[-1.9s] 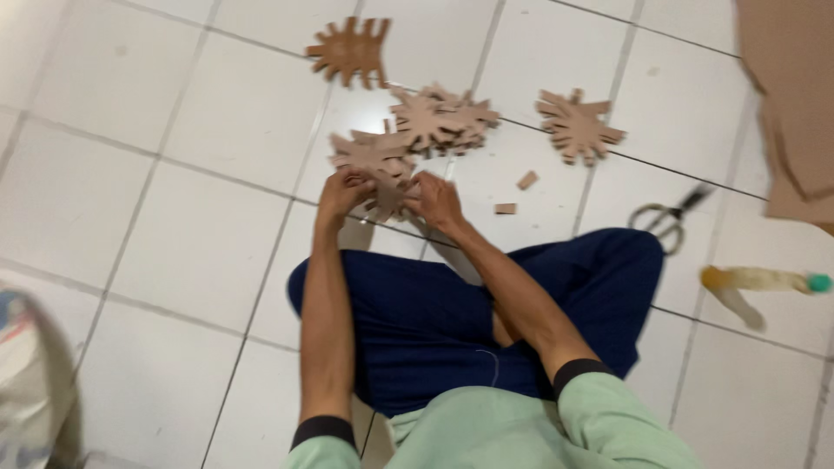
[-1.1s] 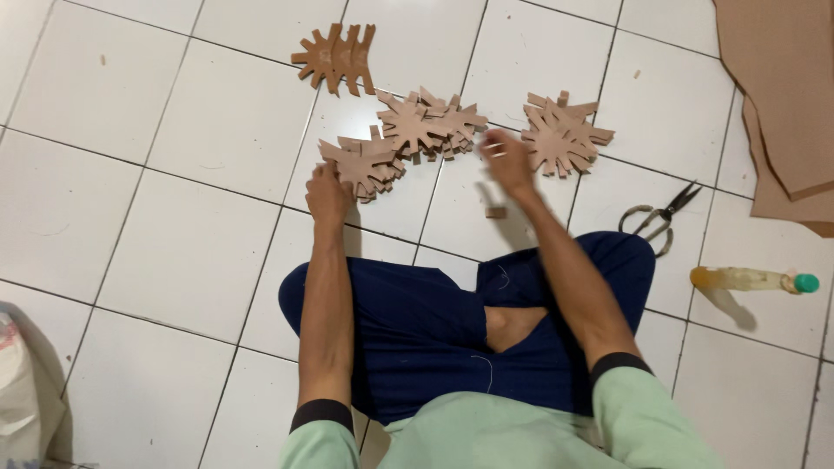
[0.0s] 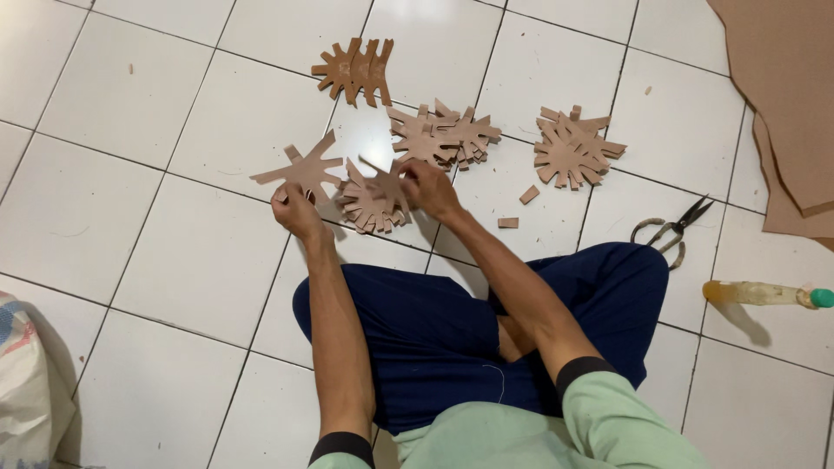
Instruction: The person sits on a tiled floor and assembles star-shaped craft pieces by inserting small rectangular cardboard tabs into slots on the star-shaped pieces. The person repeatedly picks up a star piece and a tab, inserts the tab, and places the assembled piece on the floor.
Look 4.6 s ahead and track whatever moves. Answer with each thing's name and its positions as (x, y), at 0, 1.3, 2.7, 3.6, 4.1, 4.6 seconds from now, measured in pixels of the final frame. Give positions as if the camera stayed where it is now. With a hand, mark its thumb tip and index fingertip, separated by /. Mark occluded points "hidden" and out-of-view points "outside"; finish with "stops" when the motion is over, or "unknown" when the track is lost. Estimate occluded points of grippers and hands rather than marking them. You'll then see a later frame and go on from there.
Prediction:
tan star-shaped cutout: (304, 171) (432, 136) hidden hidden hidden hidden
tan star-shaped cutout: (387, 186) (547, 154) (548, 163) stops
tan star-shaped cutout: hidden (397, 180) (431, 139) stops
tan star-shaped cutout: hidden hidden (444, 237) (461, 233) (583, 151) (595, 152)
tan star-shaped cutout: hidden hidden (388, 203) (388, 203) (403, 216) (441, 223)
left hand: (285, 166)/(285, 163) (387, 167)/(378, 165) (438, 200)/(423, 200) (454, 229)/(440, 206) (393, 219)/(370, 206) (423, 225)/(416, 199)
right hand: (389, 174)/(389, 167) (546, 163)/(571, 150) (451, 221)/(446, 220) (478, 212)/(463, 212) (620, 162)/(620, 163) (564, 183)/(561, 181)

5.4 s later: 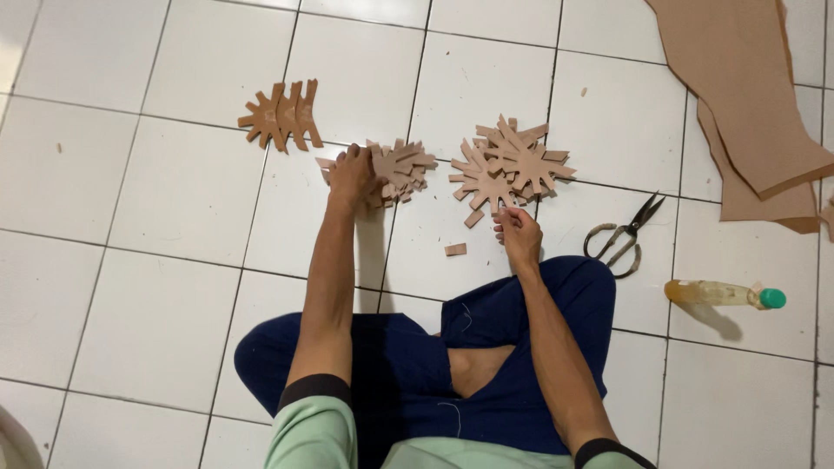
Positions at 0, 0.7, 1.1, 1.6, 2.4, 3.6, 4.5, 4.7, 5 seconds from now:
tan star-shaped cutout: (367, 172) (367, 172) (367, 172) (367, 172) (273, 224) (270, 253) (270, 253) hidden hidden
tan star-shaped cutout: (352, 169) (333, 213) (309, 212) (283, 209) hidden hidden hidden hidden hidden
tan star-shaped cutout: hidden hidden hidden hidden hidden (396, 221) (394, 233) (386, 231) (288, 195)
left hand: (402, 174)/(376, 138) (327, 212)/(319, 180) (305, 209)/(300, 185) (307, 201)/(292, 169) (323, 209)/(279, 172) (383, 219)/(362, 208) (385, 210)/(375, 207) (376, 209)/(369, 210) (264, 188)/(246, 187)
right hand: (498, 198)/(494, 200) (401, 273)/(408, 256) (409, 265)/(413, 253) (408, 262)/(412, 250) (407, 262)/(408, 254) (409, 256)/(411, 251) stops

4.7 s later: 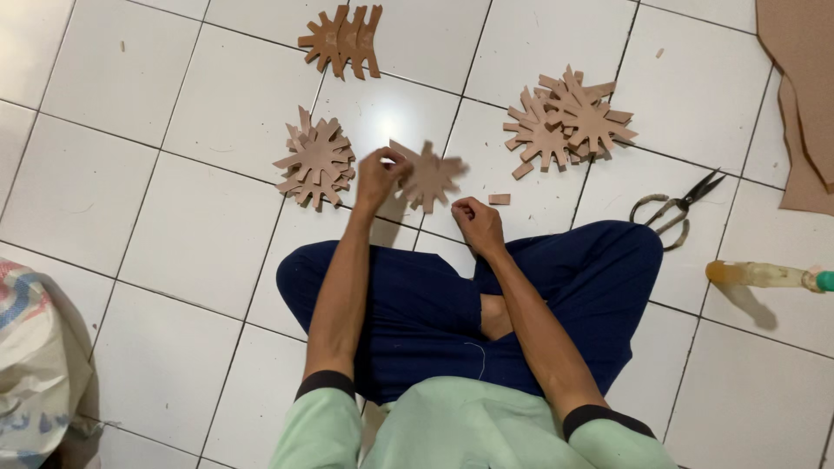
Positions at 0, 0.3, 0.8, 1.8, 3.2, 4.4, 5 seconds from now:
tan star-shaped cutout: (538, 133) (538, 133) (538, 133) (538, 133) (538, 125) (441, 154) (441, 154)
tan star-shaped cutout: (589, 117) (589, 117) (589, 117) (577, 107) (446, 91) stops
tan star-shaped cutout: (427, 175) (337, 127) (311, 157) stops
tan star-shaped cutout: hidden hidden hidden hidden hidden (581, 115) (566, 153)
left hand: (420, 151)/(413, 151) (315, 117)/(297, 114) (397, 190)/(389, 178) (393, 195)/(384, 190) (401, 194)/(393, 187) (398, 196)/(390, 191) (394, 201)/(388, 193)
right hand: (446, 201)/(447, 197) (445, 201)/(447, 197) (548, 137)/(552, 130) (541, 130)/(555, 130) (540, 130)/(551, 113) (600, 72)/(621, 50) (572, 153)/(576, 148)

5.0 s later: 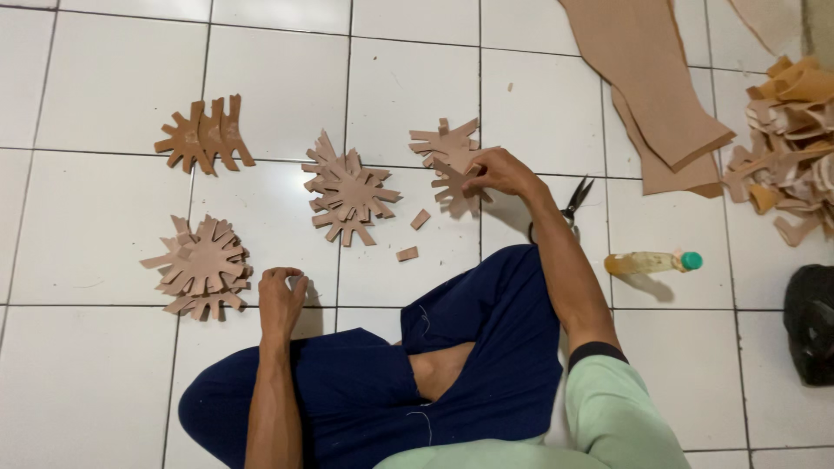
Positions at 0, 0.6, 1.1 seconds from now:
tan star-shaped cutout: (459, 186) (440, 152) (378, 192)
right hand: (464, 186)/(467, 180) (448, 161)/(454, 145) (450, 163)/(467, 140)

